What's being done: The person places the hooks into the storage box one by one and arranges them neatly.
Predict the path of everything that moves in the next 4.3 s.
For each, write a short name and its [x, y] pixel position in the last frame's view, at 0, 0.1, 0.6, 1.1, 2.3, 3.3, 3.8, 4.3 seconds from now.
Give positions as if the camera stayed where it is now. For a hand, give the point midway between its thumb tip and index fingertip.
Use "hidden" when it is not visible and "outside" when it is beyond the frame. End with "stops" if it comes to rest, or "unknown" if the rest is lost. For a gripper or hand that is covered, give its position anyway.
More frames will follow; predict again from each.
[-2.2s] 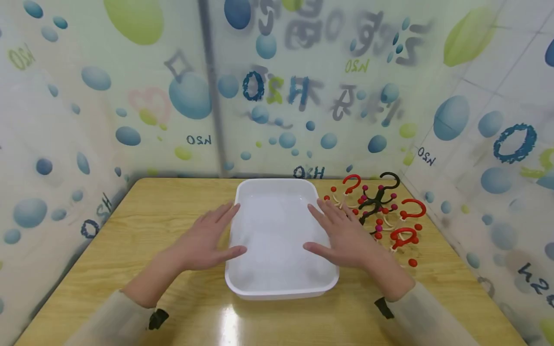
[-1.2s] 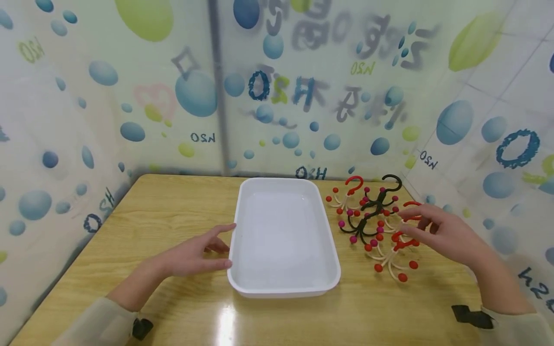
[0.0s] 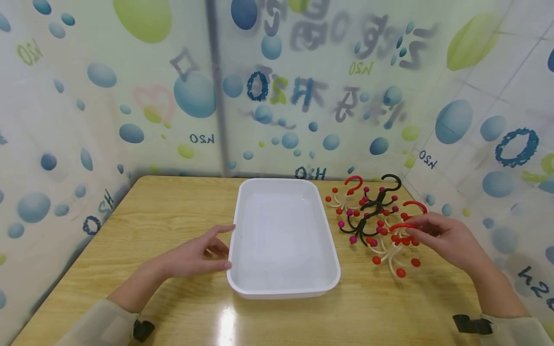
cream claw hook with red top and red beads: [392, 250] [392, 249] [369, 241] [329, 222] [265, 203] stops
right hand: [403, 229] [403, 228] [378, 216] [334, 196] [264, 178] [264, 181] [273, 179] [313, 179]

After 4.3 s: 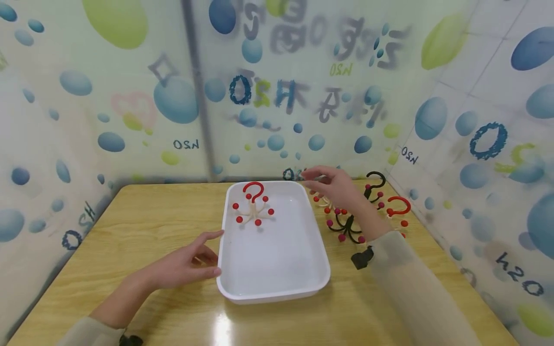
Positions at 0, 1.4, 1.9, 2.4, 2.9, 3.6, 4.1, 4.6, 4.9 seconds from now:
black claw hook with pink beads: [348, 226] [348, 226] [351, 223] [352, 224] [355, 220] [334, 206] [305, 197] [285, 198] [284, 199]
right hand: [298, 180] [357, 201] [356, 205] [355, 207] [357, 199] [336, 184] [305, 175] [286, 178] [285, 180]

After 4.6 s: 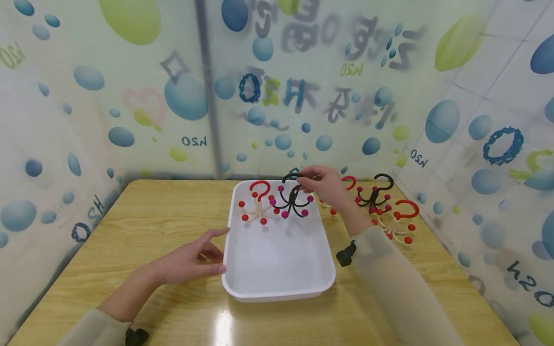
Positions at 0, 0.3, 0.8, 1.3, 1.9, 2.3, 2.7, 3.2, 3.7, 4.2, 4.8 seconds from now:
right hand: [294, 177] [292, 179] [293, 186] [298, 185] [328, 188] [357, 186] [383, 187] [404, 194] [409, 205] stops

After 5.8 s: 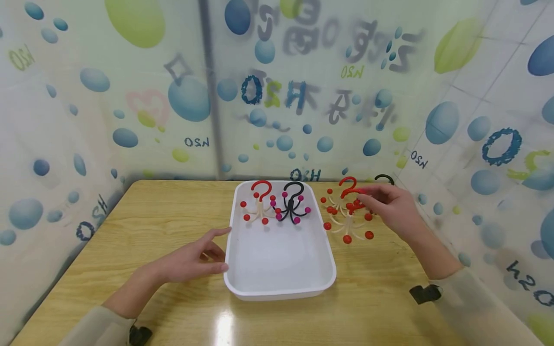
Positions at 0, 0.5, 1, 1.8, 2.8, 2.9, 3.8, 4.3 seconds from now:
cream claw hook with red top and red beads: [349, 219] [311, 222] [273, 229] [264, 228] stops
right hand: [354, 194] [314, 198] [277, 209] [264, 208] [263, 209] [263, 210] [317, 203] [348, 199]

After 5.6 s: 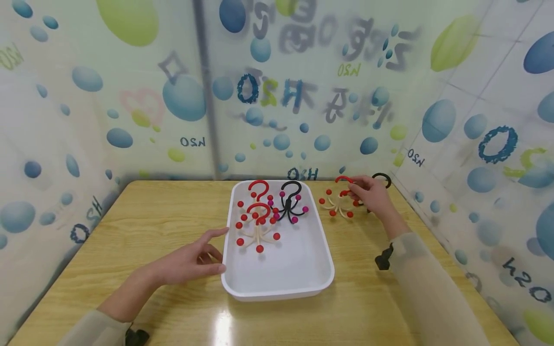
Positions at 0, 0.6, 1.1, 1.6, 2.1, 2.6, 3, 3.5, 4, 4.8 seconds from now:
cream claw hook with red top and red beads: [338, 199] [344, 208] [327, 214] [303, 216] [293, 218] [291, 221] [292, 227] stops
right hand: [344, 182] [348, 186] [332, 188] [306, 193] [296, 198] [295, 202] [295, 207] [297, 208] [299, 208] [325, 205]

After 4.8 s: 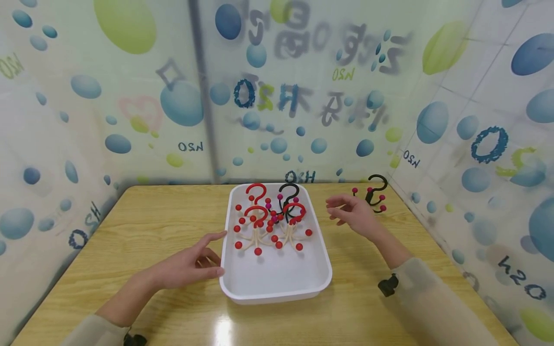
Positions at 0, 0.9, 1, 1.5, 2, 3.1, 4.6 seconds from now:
black claw hook with pink beads: [370, 195] [370, 195] [370, 195] [370, 195] [366, 195] [355, 216] [280, 252]
right hand: [322, 207] [373, 191] [377, 190] [382, 178] [380, 182] [374, 198] [286, 232]

